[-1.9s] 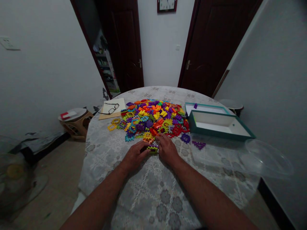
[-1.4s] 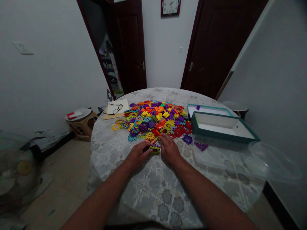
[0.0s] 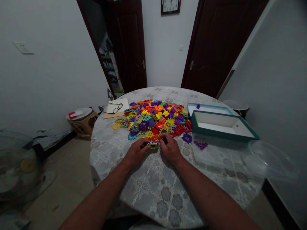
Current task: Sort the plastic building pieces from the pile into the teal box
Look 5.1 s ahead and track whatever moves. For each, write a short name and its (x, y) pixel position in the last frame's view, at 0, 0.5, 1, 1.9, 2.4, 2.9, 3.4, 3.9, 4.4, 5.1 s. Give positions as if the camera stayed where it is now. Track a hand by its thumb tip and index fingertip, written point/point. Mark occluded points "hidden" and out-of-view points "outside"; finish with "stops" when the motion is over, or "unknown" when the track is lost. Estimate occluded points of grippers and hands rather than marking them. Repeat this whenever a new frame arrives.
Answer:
stack of multicolored square pieces: (153, 146) (153, 145) (152, 143) (140, 144) (140, 147) (150, 146) (146, 147) (146, 150) (143, 148) (146, 146)
left hand: (150, 146)/(150, 144) (149, 145)/(150, 140) (148, 147)/(152, 143) (139, 146)/(141, 144) (139, 149)/(141, 147) (146, 148)/(150, 147) (144, 151)/(148, 144) (143, 152)/(145, 150) (141, 151)/(141, 149) (143, 149)/(146, 145)
right hand: (162, 141)/(159, 138) (160, 142)/(155, 139) (160, 143)/(154, 139) (153, 148)/(153, 144) (151, 146)/(151, 143) (161, 138)/(160, 139) (155, 142)/(154, 143) (153, 145)/(148, 143) (153, 146)/(151, 145) (153, 144)/(150, 143)

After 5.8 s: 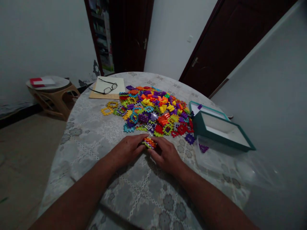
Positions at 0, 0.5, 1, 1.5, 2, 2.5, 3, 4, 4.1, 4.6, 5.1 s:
stack of multicolored square pieces: (150, 143) (148, 141) (149, 144) (158, 147) (208, 119) (203, 121) stops
lime green square frame piece: hidden (167, 128) (167, 128) (167, 128) (167, 128) (167, 128) (167, 128) (167, 128) (167, 128) (164, 132) (161, 137)
left hand: (145, 147)/(151, 138) (146, 146)/(150, 137) (146, 147)/(150, 138) (152, 150)/(158, 143) (164, 140)/(167, 132) (154, 137)/(156, 135) (155, 137)/(156, 136) (153, 137)/(154, 135) (152, 135)/(153, 134) (149, 133)/(151, 130) (149, 138)/(153, 133)
right hand: (149, 150)/(148, 139) (148, 149)/(148, 139) (148, 150)/(148, 141) (157, 156)/(158, 146) (208, 120)/(209, 123) (204, 121)/(205, 124) (199, 115)/(200, 121) unknown

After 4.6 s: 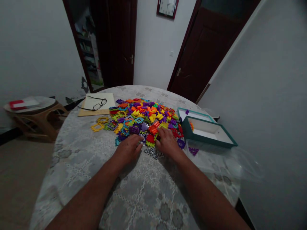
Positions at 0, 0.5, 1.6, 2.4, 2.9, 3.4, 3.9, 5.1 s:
lime green square frame piece: (156, 141) (153, 146) (150, 145) (147, 142) (137, 134) (138, 140) (140, 143) (141, 146)
orange ridged block: (153, 130) (153, 130) hidden hidden (154, 141) (159, 140) (193, 107) hidden
left hand: (142, 144)/(144, 141) (142, 149)/(146, 144) (146, 149)/(148, 143) (148, 145)/(148, 140) (136, 137)/(136, 130) (139, 142)/(141, 137) (139, 146)/(142, 142) (137, 150)/(141, 148)
right hand: (158, 140)/(157, 129) (154, 144)/(151, 137) (152, 143)/(148, 139) (149, 141)/(148, 142) (152, 144)/(151, 139) (158, 143)/(157, 139) (196, 107)/(195, 104) (154, 143)/(153, 142)

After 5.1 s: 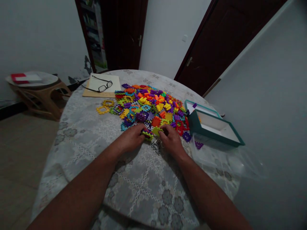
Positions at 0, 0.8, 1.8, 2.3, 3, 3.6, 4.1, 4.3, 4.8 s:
lime green square frame piece: (147, 134) (148, 134) (151, 140) (151, 141) (153, 143) (153, 142) (153, 142) (154, 140) (154, 139)
solid lime green square piece: (156, 131) (149, 130) (151, 136) (152, 137) hidden hidden hidden hidden hidden
gray triangular piece: (155, 146) (155, 146) (202, 148) stops
left hand: (142, 137)/(147, 136) (145, 136)/(147, 135) (148, 141)/(150, 140) (147, 142)/(150, 142) (149, 143)/(153, 142) (148, 144)/(153, 139) (148, 143)/(152, 140) (148, 142)/(152, 139) (149, 141)/(155, 136)
right hand: (160, 132)/(159, 132) (157, 142)/(156, 136) (204, 151)/(199, 149) (180, 143)/(177, 141) (173, 134)/(172, 134) (171, 136)/(171, 131) (175, 130)/(173, 130) (161, 136)/(157, 134) (162, 136)/(156, 132)

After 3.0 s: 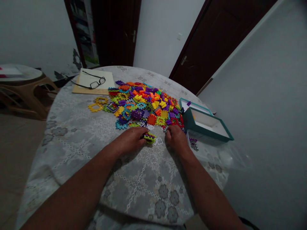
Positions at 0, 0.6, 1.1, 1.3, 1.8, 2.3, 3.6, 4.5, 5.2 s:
lime green square frame piece: (149, 140) (149, 139) (149, 139) (151, 137) (151, 136) (150, 137) (148, 135) (169, 125) (201, 120)
left hand: (145, 140)/(149, 139) (144, 141)/(149, 137) (144, 140)/(148, 138) (144, 139)/(148, 137) (144, 138)/(151, 133) (145, 139)/(151, 134) (142, 139)/(151, 126) (150, 135)/(153, 123) (149, 134)/(152, 126)
right hand: (168, 131)/(167, 131) (166, 133)/(166, 128) (170, 127)/(168, 128) (157, 133)/(152, 131) (158, 133)/(151, 129) (166, 135)/(162, 132) (150, 140)/(147, 132) (167, 129)/(167, 125) (195, 114)/(197, 117)

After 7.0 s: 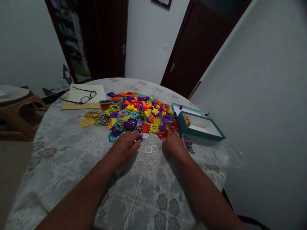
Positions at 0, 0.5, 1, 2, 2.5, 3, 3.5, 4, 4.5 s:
purple square piece: (162, 142) (149, 146) (150, 142) (146, 144) (133, 130) (135, 136) (142, 143) (145, 145) (147, 153)
red square frame piece: hidden (142, 149) (141, 152) (141, 152) (137, 155) (147, 141) (145, 144) (143, 143) (145, 150)
left hand: (141, 141)/(144, 138) (139, 142)/(143, 139) (141, 149)/(143, 144) (142, 139)/(146, 142) (134, 133)/(134, 127) (138, 137)/(139, 133) (140, 143)/(146, 138) (143, 148)/(147, 145) (144, 153)/(149, 150)
right hand: (167, 139)/(168, 133) (148, 151)/(143, 141) (153, 147)/(152, 139) (151, 144)/(146, 141) (141, 161)/(138, 149) (154, 141)/(152, 145) (150, 144)/(147, 147) (160, 135)/(159, 130) (162, 134)/(160, 132)

